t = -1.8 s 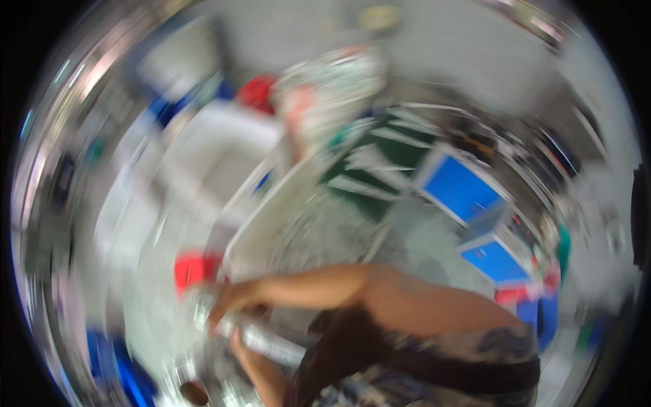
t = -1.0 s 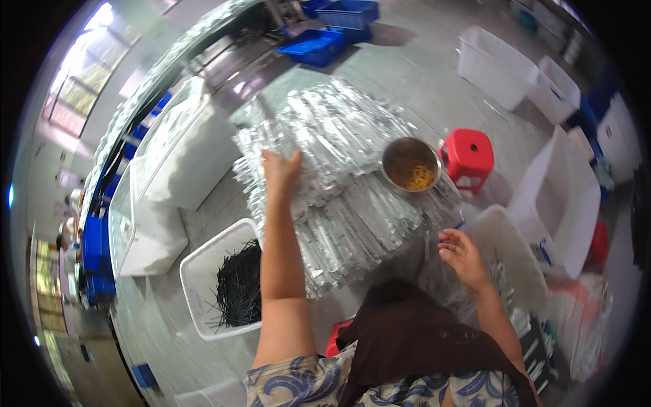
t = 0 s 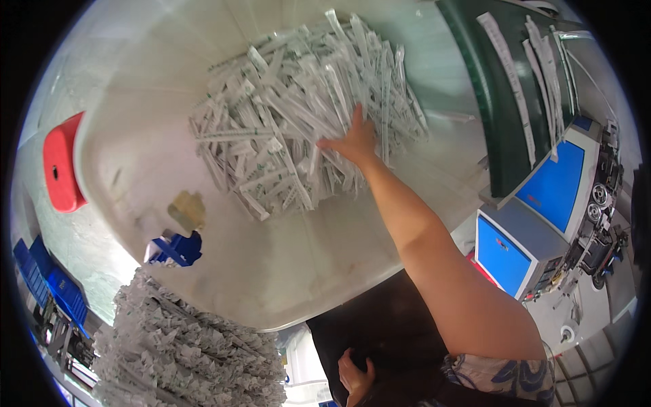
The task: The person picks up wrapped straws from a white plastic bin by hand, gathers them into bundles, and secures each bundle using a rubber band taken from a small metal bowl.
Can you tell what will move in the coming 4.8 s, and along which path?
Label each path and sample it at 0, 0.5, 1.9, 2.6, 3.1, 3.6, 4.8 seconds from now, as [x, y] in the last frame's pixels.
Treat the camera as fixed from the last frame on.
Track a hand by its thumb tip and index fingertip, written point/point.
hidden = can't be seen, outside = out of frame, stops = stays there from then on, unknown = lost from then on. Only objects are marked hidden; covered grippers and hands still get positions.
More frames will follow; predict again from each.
bundle of wrapped straws: hidden [338, 125] hidden hidden hidden hidden [566, 276]

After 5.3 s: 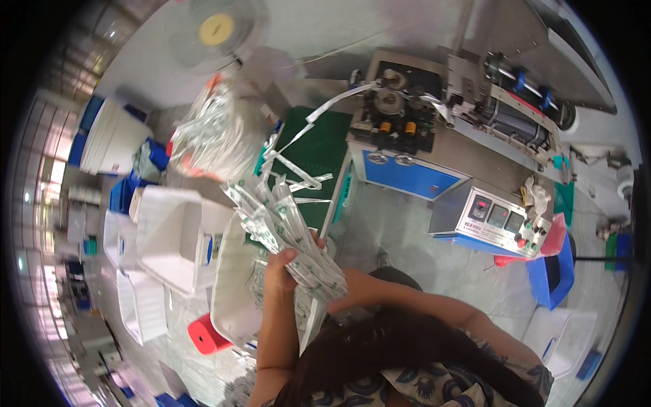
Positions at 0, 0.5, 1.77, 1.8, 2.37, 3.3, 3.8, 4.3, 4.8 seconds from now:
bundle of wrapped straws: [292, 244] [248, 333] outside outside outside outside outside outside hidden
left hand: [289, 252]/[306, 229] [241, 325]/[250, 302] outside outside outside outside outside outside outside
right hand: [328, 310]/[319, 280] [213, 316]/[182, 271] outside outside outside outside outside outside outside

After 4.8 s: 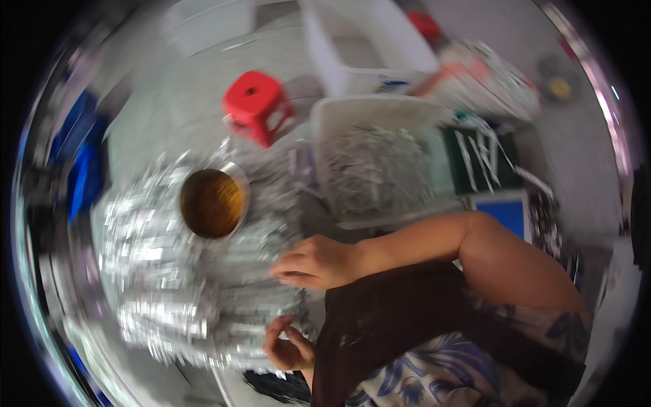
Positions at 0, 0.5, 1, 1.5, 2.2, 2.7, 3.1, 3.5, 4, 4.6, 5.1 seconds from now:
bundle of wrapped straws: hidden hidden hidden [405, 174] [436, 158] [433, 119] [421, 138] [389, 148] [407, 165] [403, 172] [404, 176]
single wrapped straw: hidden hidden hidden hidden [442, 151] [455, 115] [468, 105] hidden hidden hidden hidden
left hand: [285, 327]/[277, 327] [379, 248]/[376, 242] [381, 233]/[377, 229] [382, 236]/[378, 234] [394, 221]/[380, 206] [436, 165]/[432, 149] [419, 169]/[416, 151] [394, 171]/[390, 162] [411, 185]/[414, 173] [419, 177]/[422, 149] [388, 174]/[394, 157]
right hand: [289, 283]/[279, 275] [394, 207]/[411, 198] [396, 179]/[416, 166] [396, 177]/[411, 162] [418, 165]/[427, 157] [444, 134]/[434, 120] [478, 97]/[467, 93] [440, 122]/[442, 120] [491, 96]/[486, 94] [431, 215]/[429, 209] [445, 201]/[449, 195]

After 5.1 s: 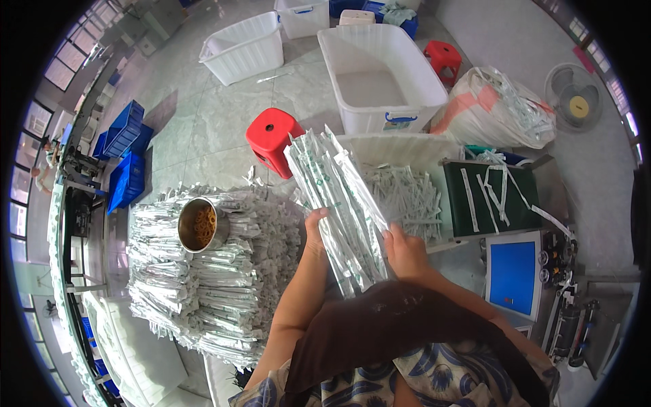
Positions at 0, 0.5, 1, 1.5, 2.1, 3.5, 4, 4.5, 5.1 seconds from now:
bundle of wrapped straws: [341, 212] [347, 212] [367, 203] [353, 219] [342, 200] [322, 207] [315, 231] [291, 298] [222, 311]
single wrapped straw: hidden hidden hidden [399, 207] [406, 155] hidden hidden hidden hidden
left hand: [323, 210]/[341, 194] [340, 208]/[360, 189] [354, 211]/[391, 196] [349, 214]/[365, 198] [350, 188]/[349, 171] [316, 183]/[322, 173] [303, 210]/[320, 194] [282, 282]/[300, 248] [223, 311]/[216, 289]
right hand: [383, 234]/[390, 229] [378, 245]/[395, 246] [392, 127]/[397, 112] [390, 139]/[372, 140] [402, 144]/[395, 137] [353, 226]/[341, 242] [282, 150]/[273, 130] [250, 285]/[249, 278] [207, 222]/[206, 218]

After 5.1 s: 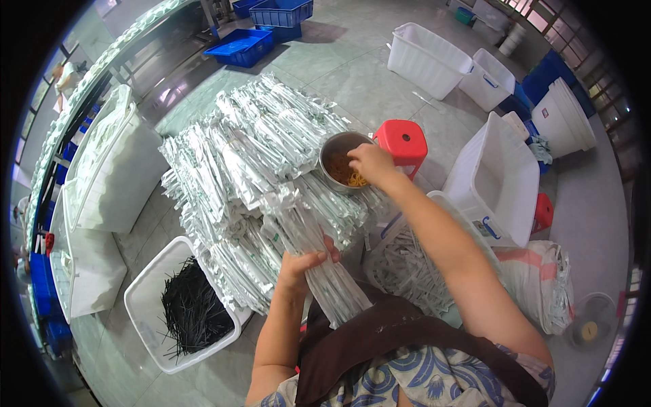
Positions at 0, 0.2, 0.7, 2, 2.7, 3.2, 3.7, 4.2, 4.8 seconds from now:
bundle of wrapped straws: [313, 254] [308, 247] [315, 241] [378, 251] [400, 279] [403, 264] [400, 251] [363, 237] [345, 192]
yellow rubber band: hidden hidden [350, 169] [417, 210] [418, 252] [408, 259] [403, 245] hidden hidden
left hand: [323, 258]/[321, 229] [318, 252]/[320, 229] [323, 237]/[320, 208] [376, 268]/[394, 247] [422, 277]/[425, 263] [416, 273]/[427, 256] [414, 264]/[423, 243] [381, 207]/[362, 191] [328, 200]/[299, 178]
right hand: [347, 163]/[346, 158] [348, 161]/[348, 165] [352, 161]/[350, 153] [410, 220]/[412, 183] [421, 257]/[406, 244] [428, 218]/[409, 203] [421, 178]/[413, 131] [374, 305]/[375, 271] [355, 255]/[347, 220]

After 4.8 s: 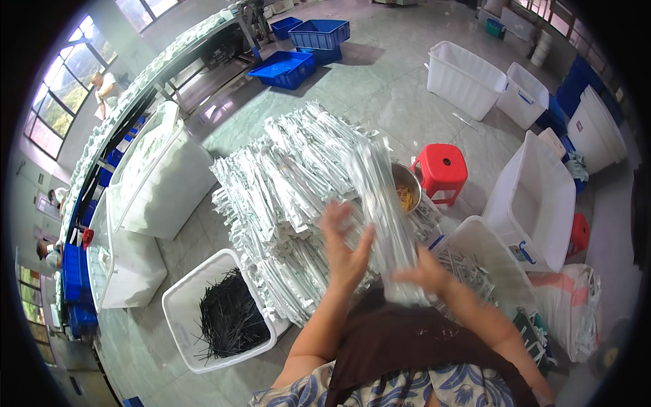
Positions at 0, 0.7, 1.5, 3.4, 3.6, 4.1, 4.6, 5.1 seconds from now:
bundle of wrapped straws: hidden hidden hidden [469, 330] [467, 324] [508, 316] [541, 319] [537, 319]
left hand: [371, 226]/[345, 205] [369, 275]/[368, 267] [414, 327]/[416, 323] [418, 332]/[419, 331] [418, 331]/[419, 330] [462, 322]/[465, 294] [542, 316]/[549, 302] [556, 296]/[557, 305]
right hand: [392, 278]/[388, 245] [380, 294]/[377, 281] [466, 330]/[468, 344] [466, 325]/[473, 328] [462, 322]/[469, 329] [488, 321]/[497, 322] [517, 314]/[526, 300] [528, 337]/[517, 315]

